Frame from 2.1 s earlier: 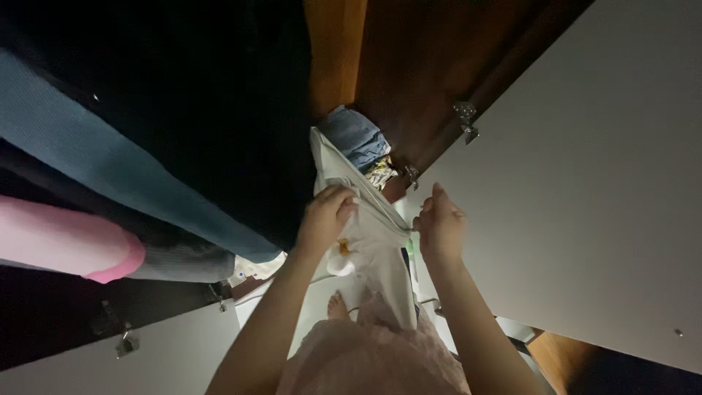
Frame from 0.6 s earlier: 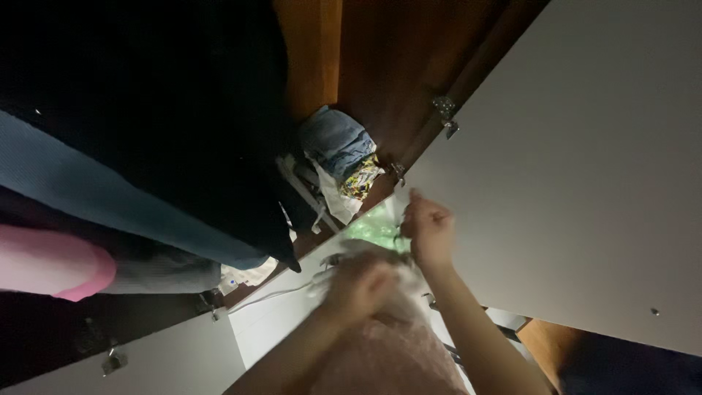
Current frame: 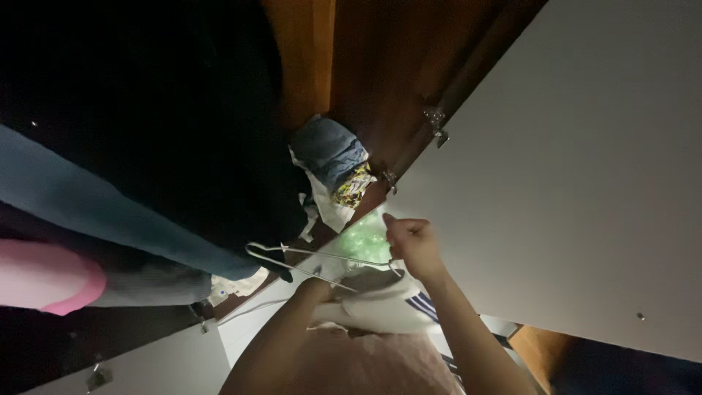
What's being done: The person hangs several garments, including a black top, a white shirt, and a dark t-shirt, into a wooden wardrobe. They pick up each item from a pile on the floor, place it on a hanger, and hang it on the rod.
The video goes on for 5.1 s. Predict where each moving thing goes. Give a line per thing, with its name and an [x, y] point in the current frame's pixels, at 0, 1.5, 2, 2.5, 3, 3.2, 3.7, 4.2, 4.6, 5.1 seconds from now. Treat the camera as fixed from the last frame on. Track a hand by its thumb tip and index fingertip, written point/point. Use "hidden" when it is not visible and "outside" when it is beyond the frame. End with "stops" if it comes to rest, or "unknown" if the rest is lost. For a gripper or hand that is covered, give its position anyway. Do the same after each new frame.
white shirt with navy stripes: [382, 307] [362, 222] [357, 197] [364, 178] [343, 168] [328, 174] [314, 219] [381, 233] [366, 164] [317, 103]
silver wire hanger: [346, 267] [379, 194] [347, 193] [345, 157] [299, 129] [283, 131] [349, 158] [405, 149] [358, 38] outside
left hand: [346, 280]/[337, 282] [367, 197]/[355, 185] [335, 180]/[319, 188] [334, 157]/[334, 157] [311, 108]/[303, 123] [299, 119]/[291, 131] [347, 160]/[340, 151] [243, 110]/[210, 89] [337, 38]/[337, 14] outside
right hand: [387, 217]/[394, 241] [388, 137]/[392, 155] [407, 180]/[431, 141] [414, 166]/[426, 135] [340, 222]/[339, 219] [351, 212]/[347, 208] [359, 167]/[358, 159] [409, 165]/[413, 164] [354, 54]/[355, 51] outside

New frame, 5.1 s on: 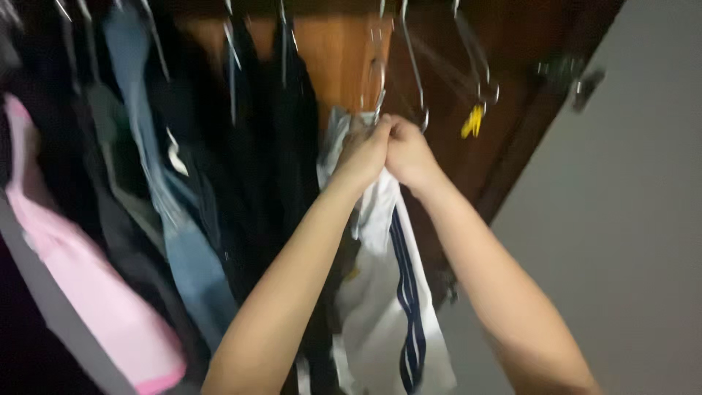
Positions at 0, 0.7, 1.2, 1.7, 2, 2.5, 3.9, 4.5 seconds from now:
white shirt with navy stripes: [384, 274] [351, 240] [344, 223] [348, 208] [347, 216] [341, 190] [312, 190] [294, 152]
silver wire hanger: [378, 112] [357, 139] [319, 112] [330, 87] [332, 109] [322, 63] [290, 19] [290, 19]
silver wire hanger: [411, 66] [411, 66] [411, 66] [411, 66] [411, 66] [411, 66] [411, 66] [386, 56]
left hand: [387, 116]/[361, 113] [362, 139]/[357, 151] [293, 79]/[294, 71] [296, 96]/[263, 103] [307, 105]/[262, 98] [314, 87]/[298, 86] [295, 92]/[278, 61] [364, 107]/[360, 108]
right hand: [369, 132]/[362, 127] [354, 166]/[348, 167] [325, 133]/[322, 136] [326, 105]/[337, 113] [335, 121]/[336, 121] [331, 76]/[323, 74] [308, 52]/[319, 72] [390, 80]/[391, 83]

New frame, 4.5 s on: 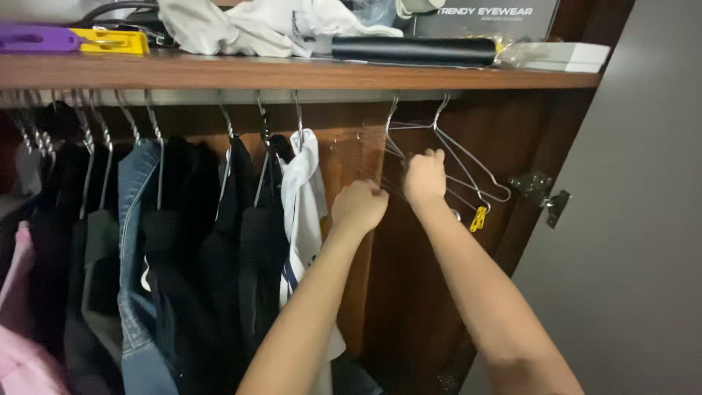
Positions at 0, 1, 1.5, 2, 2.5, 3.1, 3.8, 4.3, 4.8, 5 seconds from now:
silver wire hanger: [404, 170] [381, 157] [442, 240] outside outside outside outside outside [221, 365] [255, 316]
gray collared shirt: [16, 203] [16, 203] [16, 203] [16, 203] [16, 203] [16, 203] [16, 203] [152, 303] [259, 274] [293, 260]
pink-sleeved jacket: [16, 313] [16, 313] [16, 313] [16, 313] [16, 313] [16, 313] [16, 313] [249, 279] [345, 289] [344, 292]
left hand: [384, 192]/[380, 192] [354, 185]/[344, 182] [432, 239]/[423, 243] outside outside outside [195, 392]/[95, 368] [277, 320]/[258, 276] [383, 297]/[383, 253] [384, 300]/[378, 253]
right hand: [410, 164]/[411, 167] [386, 161]/[389, 159] [441, 253]/[442, 250] outside outside outside outside outside [259, 344]/[253, 334] [304, 290]/[299, 283]

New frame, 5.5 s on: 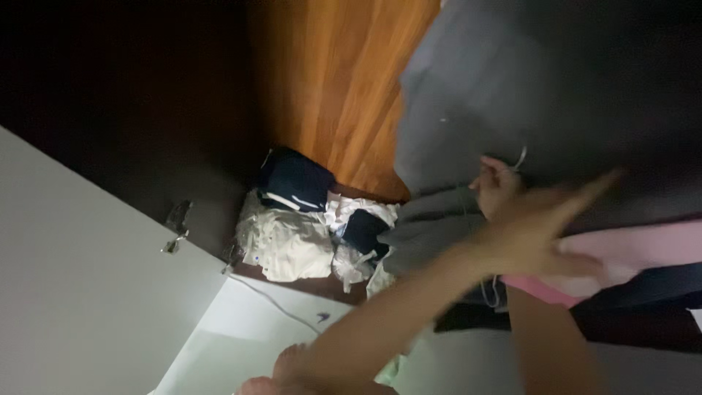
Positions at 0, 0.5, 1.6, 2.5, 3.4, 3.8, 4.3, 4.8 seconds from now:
silver wire hanger: [491, 214] [474, 236] [318, 260] [363, 259] [414, 292] [420, 279] [370, 286] [364, 295]
dark t-shirt with red logo: [365, 232] [365, 232] [365, 232] [365, 232] [347, 217] [288, 213] [269, 207] [261, 253]
gray collared shirt: [526, 121] [492, 149] [503, 160] stops
pink-sleeved jacket: [620, 255] [564, 298] stops
left hand: [599, 270]/[614, 175] [280, 216]/[280, 198] [311, 263]/[301, 265] [329, 277]/[328, 270] [295, 250]/[302, 238] [295, 236]/[320, 236] [276, 213]/[289, 217] [262, 227]/[258, 224]
right hand: [489, 160]/[484, 154] [455, 177]/[451, 170] [337, 239]/[332, 236] [379, 260]/[381, 253] [430, 245]/[426, 251] [409, 250]/[404, 249] [353, 248]/[347, 250] [367, 231]/[374, 227]

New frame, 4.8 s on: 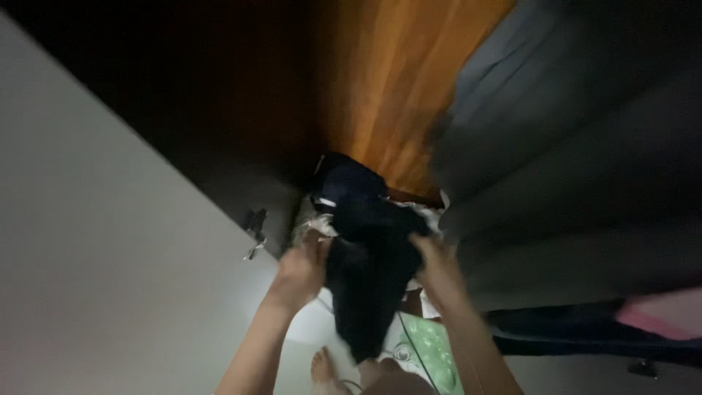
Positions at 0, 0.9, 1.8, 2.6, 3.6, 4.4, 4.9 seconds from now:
silver wire hanger: [422, 307] [428, 285] [470, 226] [431, 200] [407, 220] [420, 211] [393, 190]
dark t-shirt with red logo: [371, 274] [357, 301] [333, 280] [371, 306] [406, 278] [418, 277] [419, 265]
left hand: [325, 242]/[318, 238] [357, 242]/[361, 204] [355, 207]/[350, 202] [384, 213]/[403, 211] [363, 230]/[373, 216] [381, 211]/[385, 210] [346, 187]/[360, 181]
right hand: [424, 243]/[427, 239] [370, 258]/[387, 253] [511, 203]/[503, 194] [422, 206]/[425, 207] [415, 207]/[415, 206] [440, 257]/[449, 218] [484, 265]/[502, 267]

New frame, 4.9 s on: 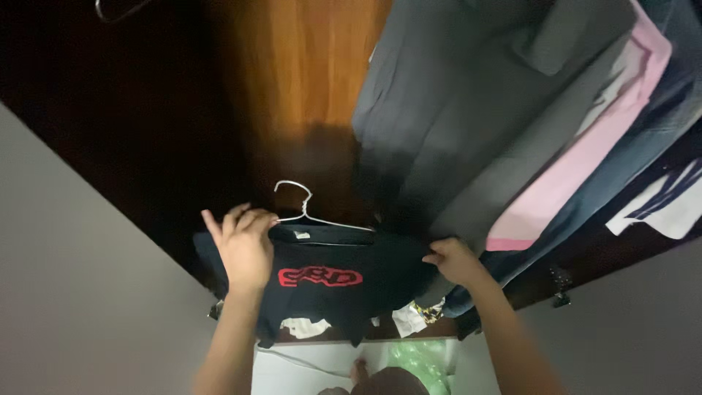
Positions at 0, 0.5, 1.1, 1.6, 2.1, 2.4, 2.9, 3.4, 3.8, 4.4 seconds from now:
silver wire hanger: [305, 219] [325, 230] [326, 227] [323, 212] [350, 206] [357, 173] [378, 56] outside outside outside
dark t-shirt with red logo: [324, 280] [325, 286] [332, 290] [335, 275] [339, 268] [344, 247] [381, 216] [374, 132] [378, 102] [368, 87]
left hand: [261, 230]/[273, 221] [286, 238]/[301, 229] [310, 232]/[311, 231] [297, 216]/[307, 213] [325, 204]/[333, 202] [337, 177]/[324, 178] [378, 63]/[387, 94] outside outside outside
right hand: [424, 259]/[440, 256] [372, 257]/[387, 258] [374, 253]/[384, 256] [381, 246]/[388, 253] [369, 238]/[374, 236] [362, 214]/[363, 208] [388, 117]/[381, 112] outside outside outside

